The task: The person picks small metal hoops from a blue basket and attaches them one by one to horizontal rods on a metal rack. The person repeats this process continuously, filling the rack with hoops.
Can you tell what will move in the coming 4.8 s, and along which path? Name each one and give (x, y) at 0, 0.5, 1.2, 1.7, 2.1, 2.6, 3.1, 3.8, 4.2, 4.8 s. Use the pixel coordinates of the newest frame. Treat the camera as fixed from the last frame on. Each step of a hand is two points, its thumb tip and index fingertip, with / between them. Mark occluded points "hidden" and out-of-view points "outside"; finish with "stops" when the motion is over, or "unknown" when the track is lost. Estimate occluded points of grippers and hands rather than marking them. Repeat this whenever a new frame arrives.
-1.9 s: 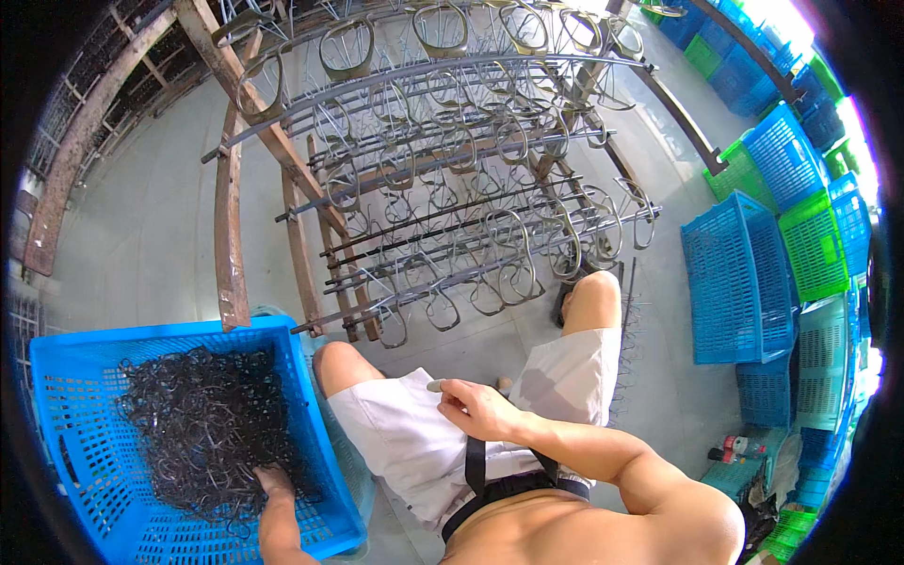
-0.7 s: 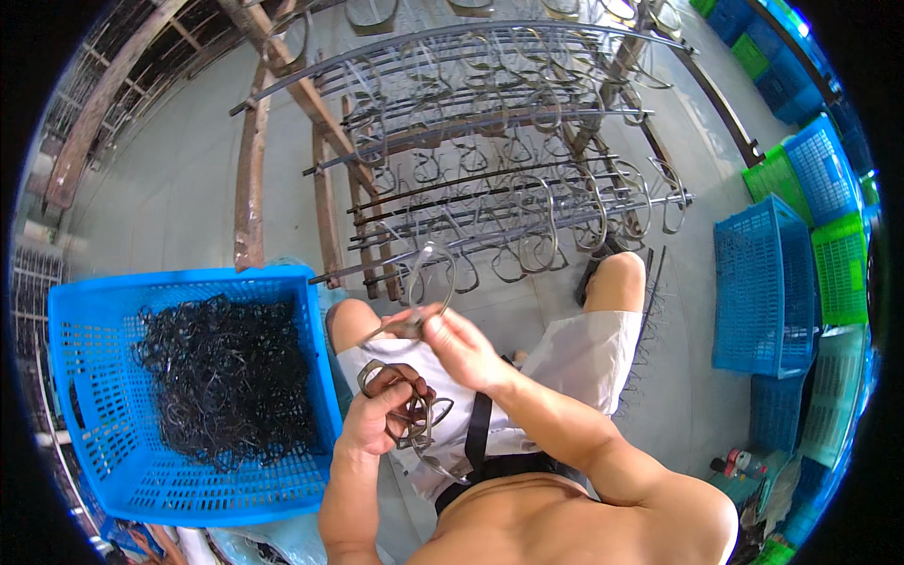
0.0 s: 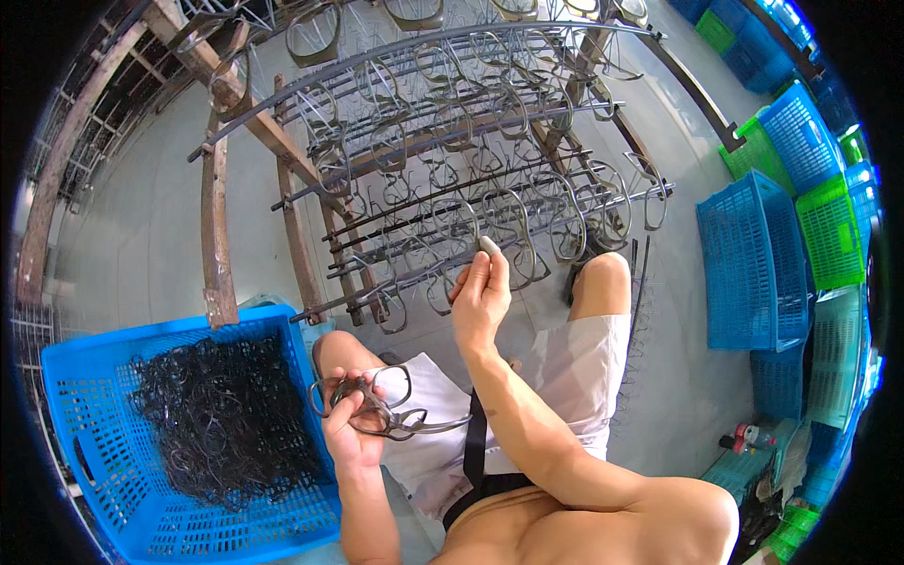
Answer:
bunch of dark eyeglass frames: (373, 405) (373, 397) (365, 389) (360, 387) (358, 381) (348, 413) (356, 468) (361, 423) (360, 374) (353, 380)
dark eyeglass frame: (455, 254) (446, 254) (423, 255) (440, 257) stops
dark eyeglass frame: hidden hidden hidden hidden hidden (409, 391) (445, 416) (358, 304) (385, 274) (368, 278)
left hand: (357, 397)/(338, 371) (357, 389)/(339, 363) (353, 382)/(335, 356) (342, 372)/(324, 351) (334, 367)/(318, 349) (351, 416)/(354, 403) (390, 424)/(399, 410) (355, 336)/(385, 336) (357, 299)/(366, 299) (345, 303)/(364, 311)
right hand: (476, 257)/(476, 243) (472, 252)/(465, 240) (438, 266)/(443, 245) (460, 261)/(463, 239) (424, 368)/(421, 336) (429, 366)/(425, 362) (438, 397)/(428, 386) (392, 328)/(388, 307) (406, 284)/(408, 264) (380, 294)/(387, 268)

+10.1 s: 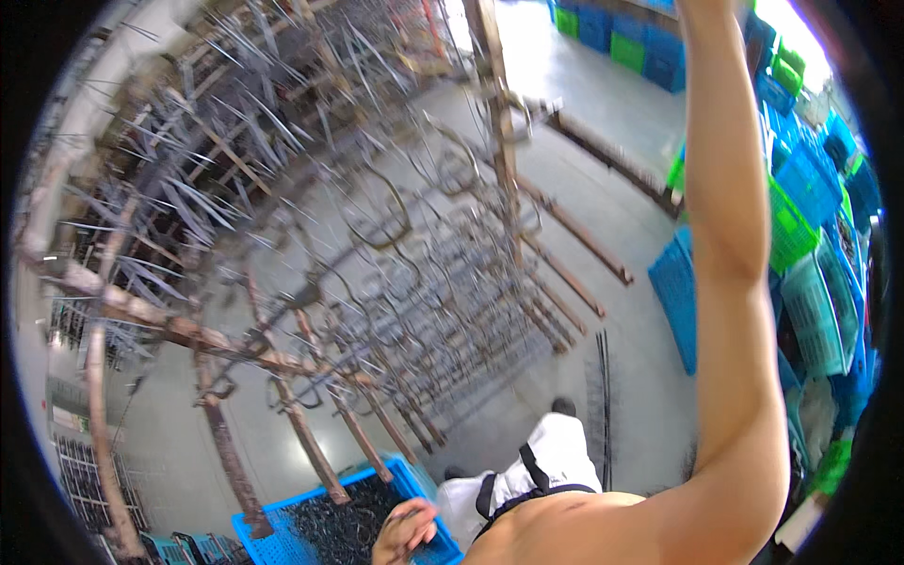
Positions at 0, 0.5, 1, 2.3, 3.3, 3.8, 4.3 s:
metal rod with bare wire prongs: hidden (493, 397) (495, 389) (503, 407) (502, 410) (501, 416) (513, 411)
bunch of dark eyeglass frames: (403, 540) (441, 466) (447, 457) (449, 467) (453, 468) (457, 475) (462, 477)
left hand: (426, 512)/(429, 516) (431, 450)/(440, 455) (434, 441)/(438, 446) (442, 449)/(444, 455) (441, 449)/(444, 454) (445, 456)/(447, 459) (453, 457)/(454, 461)
right hand: outside (557, 353)/(564, 360) (543, 348)/(542, 355) (548, 359)/(551, 365) (551, 364)/(554, 367) stops

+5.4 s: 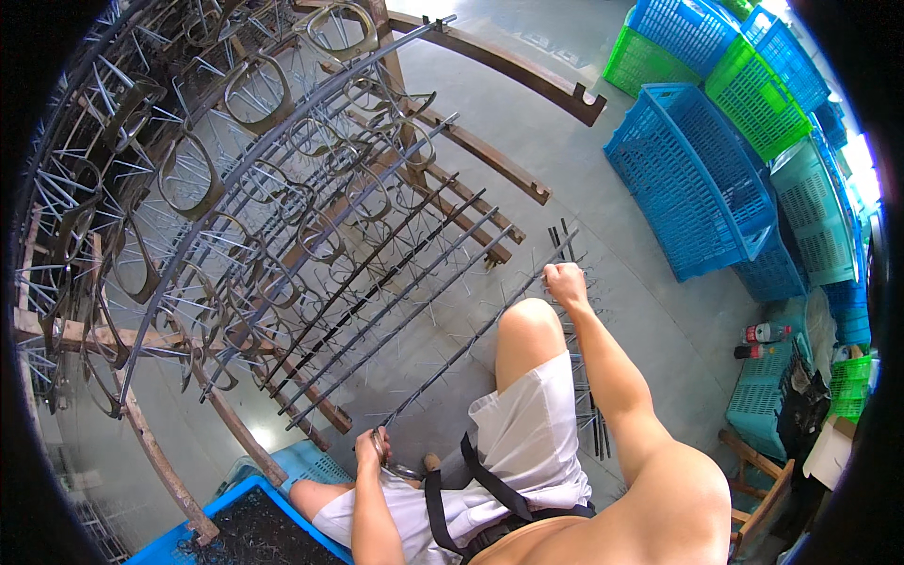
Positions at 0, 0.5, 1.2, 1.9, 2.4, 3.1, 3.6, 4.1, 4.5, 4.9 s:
metal rod with bare wire prongs: (477, 336) (534, 290) (405, 313) stops
bunch of dark eyeglass frames: (395, 463) (421, 490) (362, 498) (369, 514) hidden hidden hidden hidden hidden hidden
dark eyeglass frame: hidden hidden hidden hidden (383, 500) (522, 204) (507, 206) (495, 209) stops
dark eyeglass frame: hidden hidden hidden hidden (451, 557) (403, 491) (367, 501) (346, 467) (386, 429) (429, 411)
left hand: (383, 427)/(386, 438) (406, 430)/(410, 445) (300, 455)/(319, 456) (335, 488)/(346, 483) (380, 527)/(372, 507) (392, 500)/(396, 477) (363, 529)/(359, 519) (363, 512)/(356, 497) (409, 485)/(404, 476) (445, 469)/(437, 461)
right hand: (548, 267)/(548, 280) (660, 168)/(657, 185) (541, 203)/(535, 224) (417, 509)/(387, 473) (407, 484)/(376, 492) (550, 203)/(541, 200) (537, 197)/(531, 199) (524, 205)/(514, 203) (513, 217)/(503, 209) (517, 211)/(509, 204)

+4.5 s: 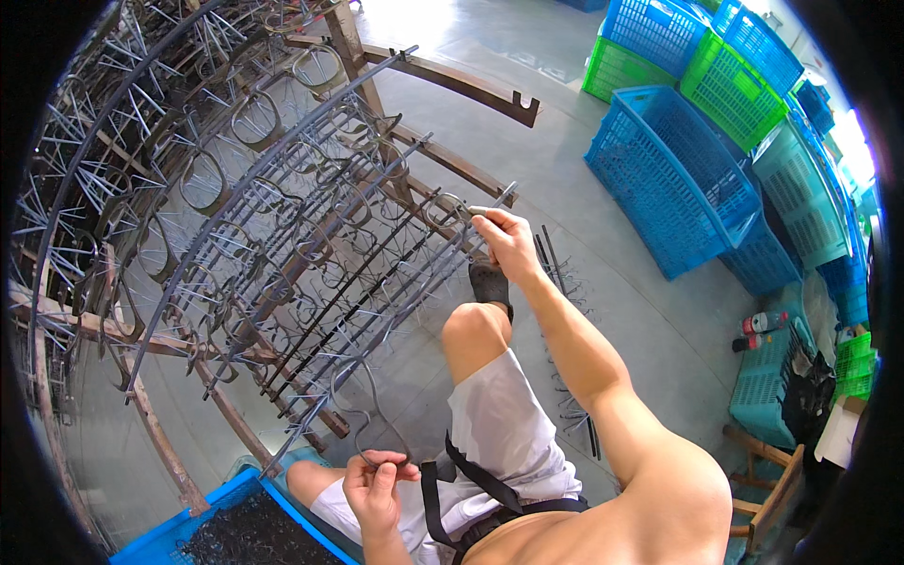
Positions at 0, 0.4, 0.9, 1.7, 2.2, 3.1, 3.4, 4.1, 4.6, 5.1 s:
dark eyeglass frame: (367, 412) (405, 394) (415, 388) (428, 392) (409, 377) (429, 238) (427, 239) (421, 244) stops
left hand: (387, 465)/(385, 459) (419, 447)/(414, 442) (432, 445)/(425, 441) (445, 447)/(439, 441) (450, 429)/(440, 421) (314, 529)/(303, 535) (316, 535)/(306, 543) (306, 525)/(298, 524) (303, 534)/(289, 529) outside/(250, 559)
right hand: (478, 220)/(471, 214) (482, 214)/(476, 210) (483, 212)/(476, 206) (484, 207)/(482, 198) (449, 377)/(439, 358) (454, 238)/(445, 236) (452, 240)/(444, 237) (441, 248)/(435, 242) (441, 241)/(437, 237) (407, 324)/(413, 297)

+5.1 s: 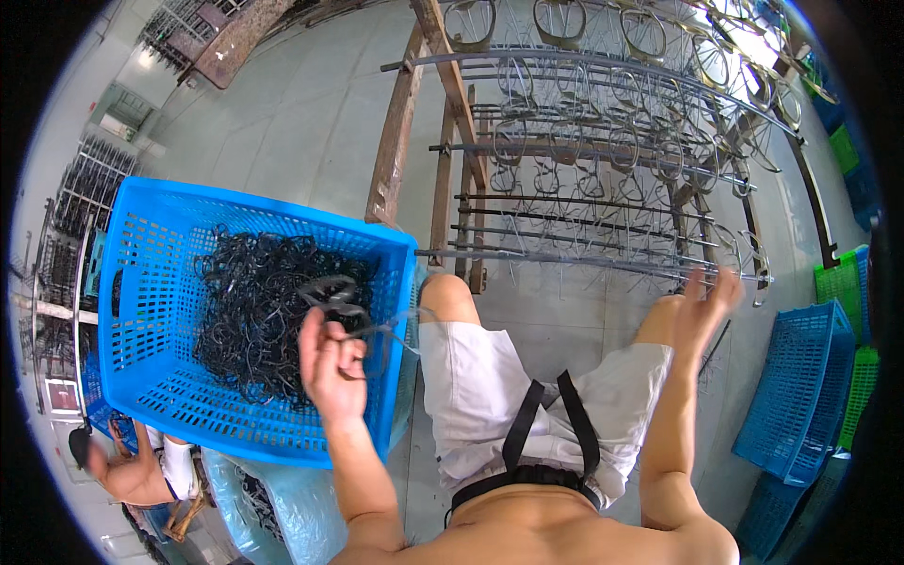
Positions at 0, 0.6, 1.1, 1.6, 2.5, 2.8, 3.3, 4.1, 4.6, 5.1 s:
dark eyeglass frame: (336, 298) (687, 272) (681, 252) (678, 248) (682, 260) stops
dark eyeglass frame: (379, 332) (536, 295) (570, 304) (562, 351) (534, 327) (565, 309) (684, 266) (643, 248) (642, 245) (623, 240)
left hand: (336, 341)/(319, 308) (493, 337)/(494, 319) (557, 362)/(540, 294) (561, 370)/(557, 364) (529, 337)/(544, 340) (554, 323)/(577, 320) (416, 313)/(418, 306) (364, 324)/(337, 319) (313, 301)/(321, 308) (295, 309)/(317, 297)
right hand: (685, 278)/(702, 267) (701, 271)/(695, 263) (700, 260)/(693, 249) (697, 252)/(689, 244) (692, 258)/(698, 251) (583, 351)/(598, 309) (687, 290)/(677, 281) (665, 242)/(659, 237) (662, 242)/(652, 235) (641, 240)/(638, 232)

